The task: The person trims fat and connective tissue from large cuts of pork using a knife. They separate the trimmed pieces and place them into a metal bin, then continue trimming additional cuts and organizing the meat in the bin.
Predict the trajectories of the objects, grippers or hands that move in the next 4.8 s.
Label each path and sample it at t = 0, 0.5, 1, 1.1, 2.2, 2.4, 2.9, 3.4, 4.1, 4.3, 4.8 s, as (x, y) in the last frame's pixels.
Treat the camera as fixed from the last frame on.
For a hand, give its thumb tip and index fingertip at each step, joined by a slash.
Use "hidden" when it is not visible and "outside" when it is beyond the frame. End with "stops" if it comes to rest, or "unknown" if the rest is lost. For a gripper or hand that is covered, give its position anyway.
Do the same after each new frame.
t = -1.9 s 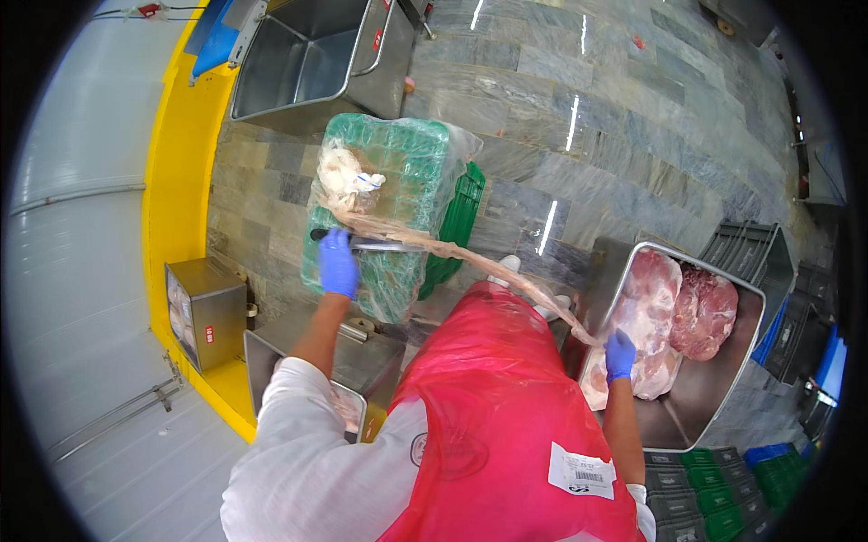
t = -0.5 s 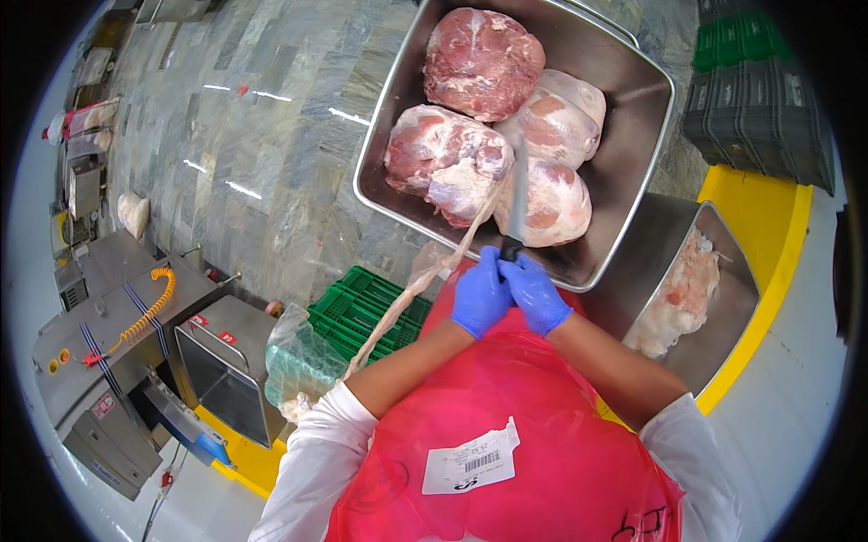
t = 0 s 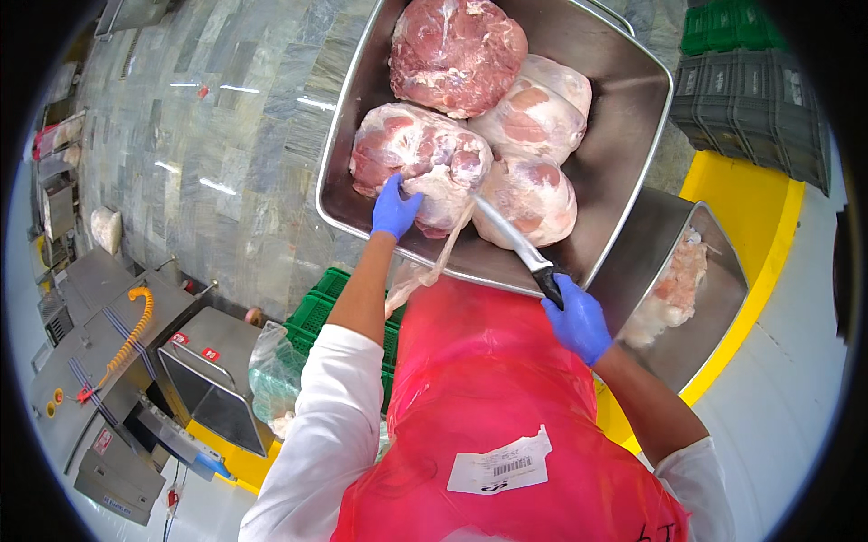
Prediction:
black-handled knife: (523, 249) (502, 226) (513, 208) (516, 215) (531, 207) (522, 202) (528, 209) (532, 212) (525, 227) (534, 216) (494, 137)
left hand: (420, 193)/(400, 174) (432, 193)/(423, 177) (460, 175)/(446, 158) (451, 188)/(444, 173) (461, 220)/(450, 206) (462, 219)/(454, 202) (458, 215)/(454, 198) (454, 218)/(445, 204) (457, 229)/(448, 215) stops
right hand: (547, 298)/(554, 277) (514, 259)/(531, 251) (526, 245)/(540, 232) (531, 251)/(542, 236) (570, 247)/(574, 221) (560, 235)/(569, 215) (559, 243)/(567, 233) (555, 234)/(561, 223) (540, 270)/(553, 268) (554, 253)/(564, 252) (524, 111)/(518, 99)

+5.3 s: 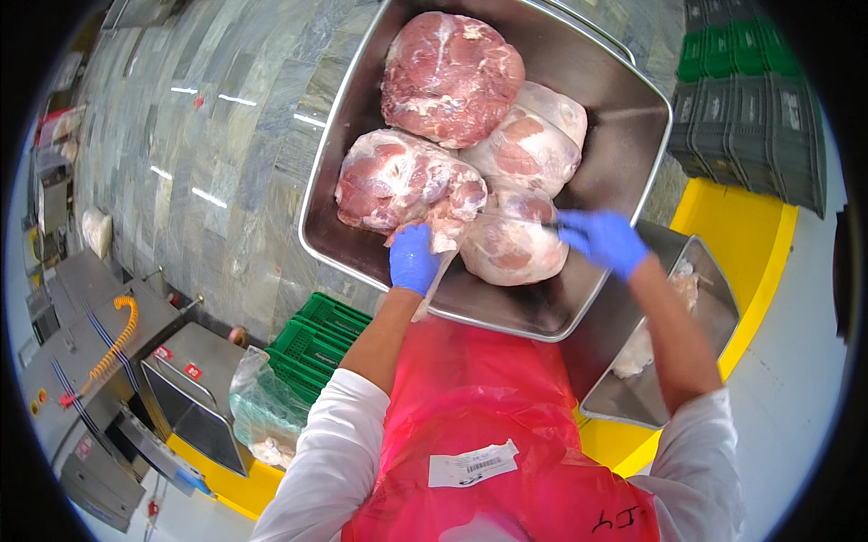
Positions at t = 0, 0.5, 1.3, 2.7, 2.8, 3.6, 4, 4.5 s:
black-handled knife: (532, 222) (511, 268) (498, 179) (499, 261) (498, 258) (531, 258) (530, 244) (505, 237)
left hand: (439, 248)/(427, 233) (424, 251)/(414, 230) (445, 257)/(437, 243) (432, 199)/(415, 192) (433, 198)/(416, 190) (430, 252)/(424, 236) (435, 255)/(427, 240) (440, 254)/(435, 240)
right hand: (563, 236)/(560, 222) (530, 316)/(537, 290) (513, 168)/(526, 154) (512, 293)/(518, 274) (508, 289)/(514, 269) (549, 292)/(546, 274) (556, 259)/(552, 250) (522, 256)/(520, 247)

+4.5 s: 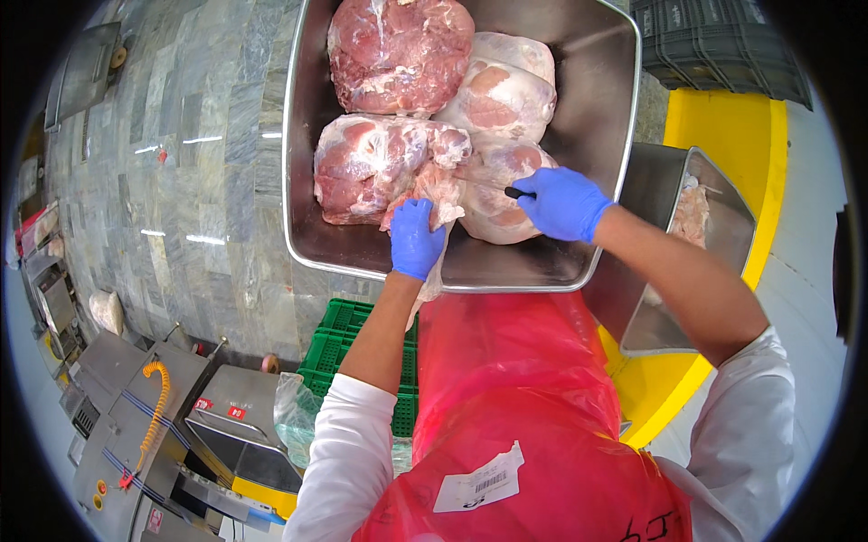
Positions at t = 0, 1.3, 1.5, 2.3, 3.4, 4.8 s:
black-handled knife: (499, 188) (449, 232) (508, 256) (554, 244) (511, 210) (482, 191)
left hand: (439, 225)/(429, 212) (412, 185)/(399, 183) (429, 213)/(417, 216) (437, 211)/(441, 216) (432, 235)/(423, 207) (446, 236)/(434, 227)
right hand: (522, 203)/(518, 194) (432, 264)/(446, 246) (516, 285)/(506, 268) (580, 292)/(576, 259) (545, 236)/(530, 214) (504, 194)/(498, 186)

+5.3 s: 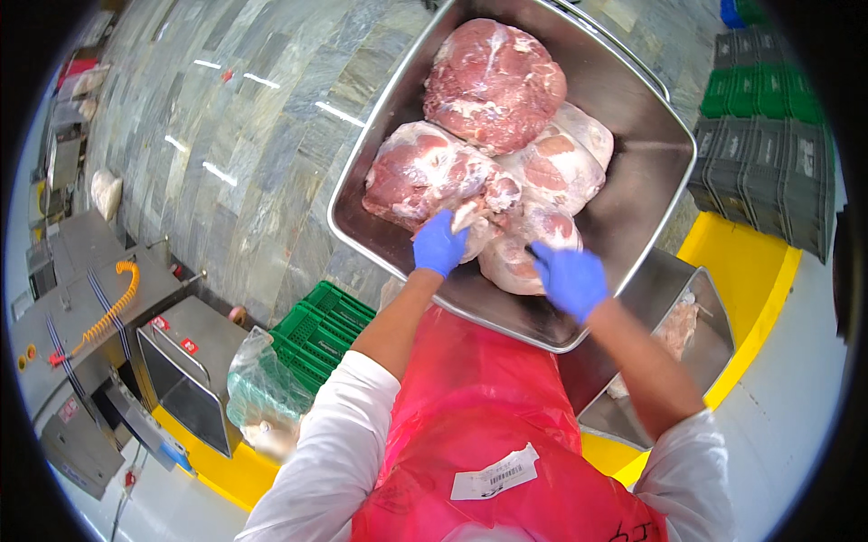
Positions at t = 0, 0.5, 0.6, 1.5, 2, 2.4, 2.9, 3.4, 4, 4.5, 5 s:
black-handled knife: (519, 240) (528, 249) (518, 255) (538, 263) (491, 185) (476, 176) (513, 241) (514, 220) (496, 195) (483, 230) (487, 257)
left hand: (467, 230)/(452, 225) (466, 253)/(455, 243) (469, 254)/(458, 244) (475, 266)/(472, 257) (480, 280)/(483, 270) (486, 282)/(483, 272) (493, 285)/(485, 270) (492, 280)/(484, 270) (492, 280)/(486, 271) (495, 273)/(488, 264) (493, 268)/(487, 262)
right hand: (540, 265)/(537, 247) (544, 270)/(534, 251) (530, 278)/(524, 254) (572, 290)/(556, 264) (540, 171)/(521, 167) (501, 143)/(489, 152) (556, 285)/(529, 246) (549, 233)/(531, 212) (543, 170)/(525, 170) (513, 258)/(494, 225) (516, 304)/(503, 261)

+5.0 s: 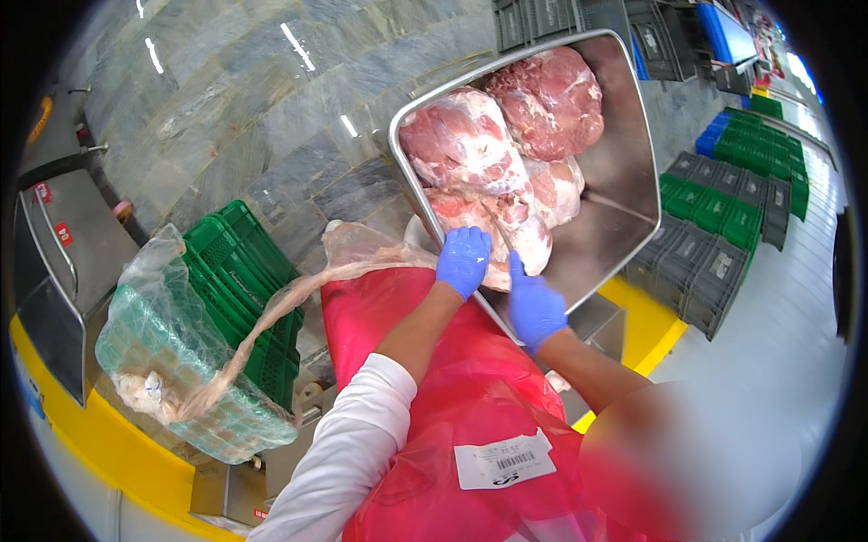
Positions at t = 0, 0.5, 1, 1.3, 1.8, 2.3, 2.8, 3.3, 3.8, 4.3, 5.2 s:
black-handled knife: (506, 243) (547, 193) (536, 217) (518, 242) (553, 242) (547, 246) (539, 258) (539, 259) (543, 270) (547, 266) (545, 260)
large pork cut with a loose fatty flap: (464, 160) (458, 154) (460, 157) (460, 157) (457, 153) (442, 157) (431, 151) (436, 152) (448, 158) (435, 155) (437, 159)
left hand: (484, 254)/(482, 246) (476, 265)/(475, 247) (482, 268)/(478, 254) (483, 266)/(481, 250) (466, 250)/(468, 244) (474, 234)/(468, 216) (467, 205)/(461, 208) (470, 208)/(464, 215) (475, 226)/(464, 229) (475, 221)/(468, 221) (473, 236)/(460, 238)
right hand: (521, 294)/(521, 253) (590, 202)/(570, 192) (573, 242)/(555, 221) (530, 287)/(527, 247) (574, 271)/(570, 248) (564, 284)/(566, 264) (550, 298)/(552, 280) (550, 301)/(552, 283) (555, 306)/(557, 287) (561, 305)/(564, 287) (556, 297)/(560, 278)

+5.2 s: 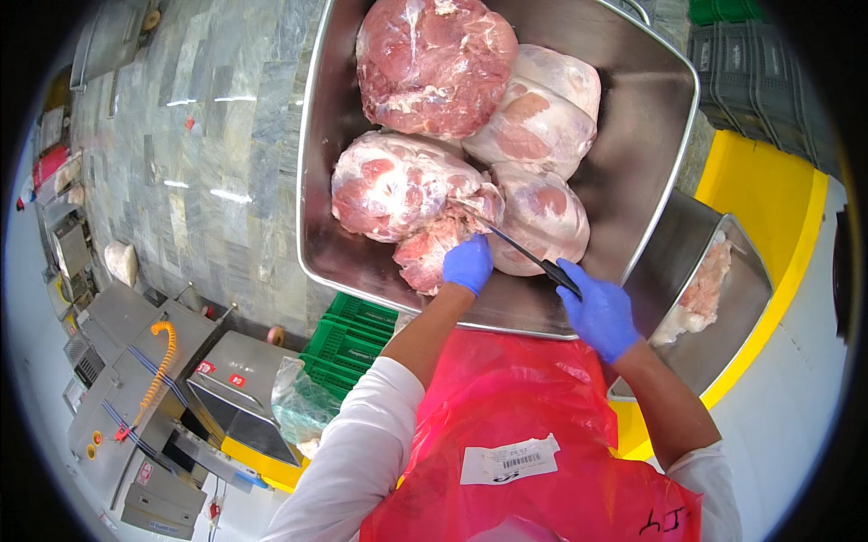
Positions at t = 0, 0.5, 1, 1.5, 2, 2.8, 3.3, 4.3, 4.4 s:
black-handled knife: (529, 255) (529, 253) (528, 253) (534, 269) (533, 263) (552, 302) (477, 296) (525, 288) (522, 280)
long twisted strip of clear plastic wrap: (404, 322) (404, 322) (404, 322) (404, 322) (404, 322) (361, 374) (307, 440) (296, 440) (296, 440)
left hand: (484, 241)/(478, 247) (481, 245)/(475, 251) (492, 242)/(488, 245) (499, 246)/(495, 248) (512, 262)/(509, 264) (460, 320)/(458, 321) (261, 535)/(262, 526) (312, 387)/(308, 382) (332, 335)/(324, 324)
right hand: (564, 292)/(564, 262) (566, 291)/(566, 260) (566, 293)/(565, 264) (574, 311)/(559, 272) (573, 298)/(563, 266) (596, 338)/(589, 311) (530, 327)/(513, 296) (552, 324)/(553, 302) (544, 305)/(543, 284)

